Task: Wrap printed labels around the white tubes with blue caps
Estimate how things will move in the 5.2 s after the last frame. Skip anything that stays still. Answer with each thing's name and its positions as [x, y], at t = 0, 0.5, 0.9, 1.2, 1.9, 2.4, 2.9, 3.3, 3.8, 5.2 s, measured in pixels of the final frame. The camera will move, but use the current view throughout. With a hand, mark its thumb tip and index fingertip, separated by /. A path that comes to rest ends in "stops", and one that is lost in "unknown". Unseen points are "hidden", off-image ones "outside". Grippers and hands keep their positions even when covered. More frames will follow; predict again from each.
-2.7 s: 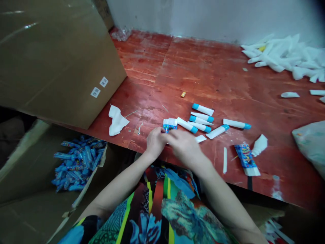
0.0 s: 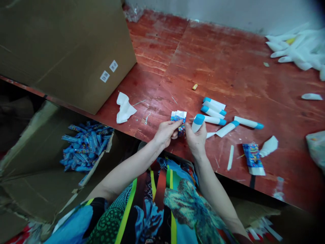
white tube with blue cap: [198, 123] [194, 123] [184, 134] [184, 135] [185, 133] [183, 133] [182, 131] [175, 129] hidden hidden
white tube with blue cap: [210, 135] [210, 135] [210, 135] [210, 135] [210, 135] [210, 135] [210, 135] [210, 135] [200, 135] hidden
blue printed label sleeve: [179, 124] [179, 124] [176, 124] [177, 125] [177, 120] [182, 122] [181, 128] [175, 131] hidden hidden
left hand: [186, 116]/[178, 127] [184, 116]/[176, 126] [177, 112]/[170, 124] [178, 112]/[171, 125] [188, 118]/[181, 131] [188, 126]/[183, 135] [188, 122]/[182, 131] [184, 128]/[177, 135] [104, 129]/[111, 134] [182, 124]/[176, 128]
right hand: [184, 121]/[189, 120] [182, 120]/[186, 119] [181, 134]/[181, 124] [179, 134]/[182, 122] [179, 132]/[182, 124] [184, 134]/[183, 125] [180, 143]/[183, 133] [172, 143]/[176, 137] [203, 137]/[194, 130] unknown

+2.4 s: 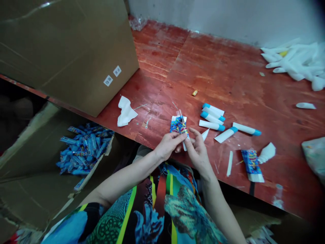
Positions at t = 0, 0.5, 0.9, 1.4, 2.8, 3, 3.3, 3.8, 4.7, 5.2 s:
white tube with blue cap: [183, 138] [182, 136] [175, 134] hidden hidden hidden hidden hidden hidden hidden
white tube with blue cap: [205, 136] [205, 136] [205, 136] [200, 141] hidden [196, 134] [199, 135] [190, 144] [184, 146] [186, 146]
blue printed label sleeve: [182, 127] [181, 133] [176, 136] hidden hidden hidden hidden hidden hidden hidden
left hand: [188, 131]/[183, 140] [188, 127]/[182, 136] [184, 133]/[177, 140] [104, 133]/[112, 137] [182, 129]/[176, 132] [186, 129]/[178, 134] [187, 125]/[179, 134] [178, 119]/[171, 131] [180, 120]/[173, 131] [189, 128]/[179, 136]
right hand: [184, 139]/[183, 130] [180, 148]/[183, 138] [172, 148]/[176, 142] [203, 143]/[193, 134] unknown

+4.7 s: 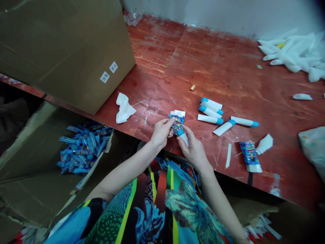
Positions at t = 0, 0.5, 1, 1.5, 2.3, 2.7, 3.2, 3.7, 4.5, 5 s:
white tube with blue cap: [183, 138] [185, 137] [181, 132] [181, 132] [175, 126] [125, 123] hidden hidden hidden hidden
white tube with blue cap: [210, 119] [210, 119] [210, 119] [210, 119] [210, 119] [210, 119] [208, 123] [201, 125] [187, 127] [189, 124]
blue printed label sleeve: [177, 125] [178, 124] [176, 120] [180, 125] [176, 129] [130, 125] hidden hidden hidden hidden
left hand: [179, 114]/[172, 125] [188, 122]/[178, 130] [187, 119]/[180, 131] [188, 125]/[182, 137] [186, 123]/[182, 134] [133, 121]/[133, 128] [165, 123]/[160, 127] [172, 124]/[168, 127] [169, 122]/[166, 129] [181, 121]/[174, 127]
right hand: [179, 137]/[179, 126] [179, 136]/[180, 127] [182, 135]/[181, 129] [182, 140]/[182, 133] [177, 138]/[177, 138] [186, 131]/[184, 132] [206, 117]/[210, 118] unknown

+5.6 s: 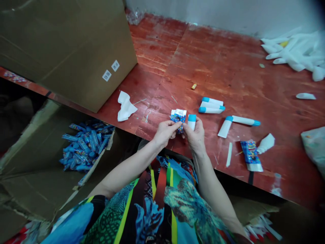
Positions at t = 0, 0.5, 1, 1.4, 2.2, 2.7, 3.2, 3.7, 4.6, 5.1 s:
white tube with blue cap: [191, 123] [193, 127] [184, 135] [185, 131] [179, 128] [175, 125] hidden hidden hidden hidden
white tube with blue cap: [210, 110] [210, 110] [210, 110] [210, 110] [210, 110] [210, 110] [211, 110] [203, 118] [188, 121] [192, 119]
left hand: [184, 120]/[176, 128] [179, 113]/[173, 123] [178, 111]/[172, 124] [189, 118]/[181, 129] [183, 117]/[179, 124] [185, 121]/[180, 128] [92, 127]/[95, 134] [177, 125]/[169, 126] [172, 124]/[169, 130] [184, 119]/[177, 125]
right hand: [182, 122]/[188, 118] [191, 122]/[188, 121] [178, 133]/[179, 121] [179, 131]/[180, 123] [181, 138]/[181, 127] [177, 137]/[183, 135] [213, 111]/[210, 111] [196, 120]/[201, 117] [185, 121]/[189, 122] [180, 122]/[187, 118]

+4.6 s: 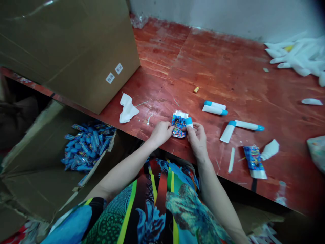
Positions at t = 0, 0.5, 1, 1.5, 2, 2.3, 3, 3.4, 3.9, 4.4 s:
white tube with blue cap: [189, 125] [194, 123] [197, 124] [185, 135] [185, 134] [186, 135] [193, 134] [183, 139] stops
blue printed label sleeve: [179, 125] [181, 121] [180, 125] [177, 121] [174, 120] [175, 122] [178, 127] [176, 126] [175, 126] [178, 124]
left hand: [173, 127]/[170, 133] [185, 123]/[178, 129] [185, 119]/[179, 127] [180, 113]/[173, 125] [177, 113]/[170, 125] [179, 115]/[171, 126] [179, 119]/[173, 128] [179, 117]/[173, 128] [178, 119]/[171, 128] [185, 121]/[178, 132]
right hand: [186, 125]/[190, 125] [182, 126]/[188, 122] [185, 122]/[188, 121] [183, 137]/[182, 128] [182, 134]/[182, 122] [180, 135]/[182, 124] [184, 133]/[189, 127] [178, 139]/[180, 127] stops

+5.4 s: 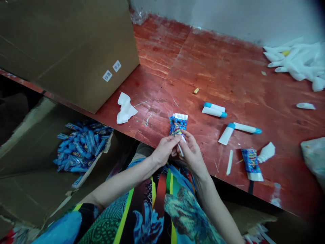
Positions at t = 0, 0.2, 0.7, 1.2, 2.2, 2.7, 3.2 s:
white tube with blue cap: [180, 142] [176, 139] [175, 134] [107, 133] hidden hidden hidden
white tube with blue cap: [214, 113] [214, 113] [214, 113] [214, 113] [185, 124] [187, 125] [194, 126]
blue printed label sleeve: [176, 129] [171, 126] [175, 133] [109, 133] hidden hidden hidden
left hand: [185, 130]/[180, 144] [179, 119]/[177, 130] [180, 128]/[178, 141] [106, 125]/[116, 135] [171, 128]/[169, 133] [181, 126]/[174, 131] [184, 121]/[177, 130]
right hand: [178, 137]/[177, 130] [179, 143]/[177, 132] [175, 147]/[174, 134] [190, 128]/[189, 126] [181, 131]/[184, 123] [178, 128]/[185, 126] [182, 126]/[188, 125]

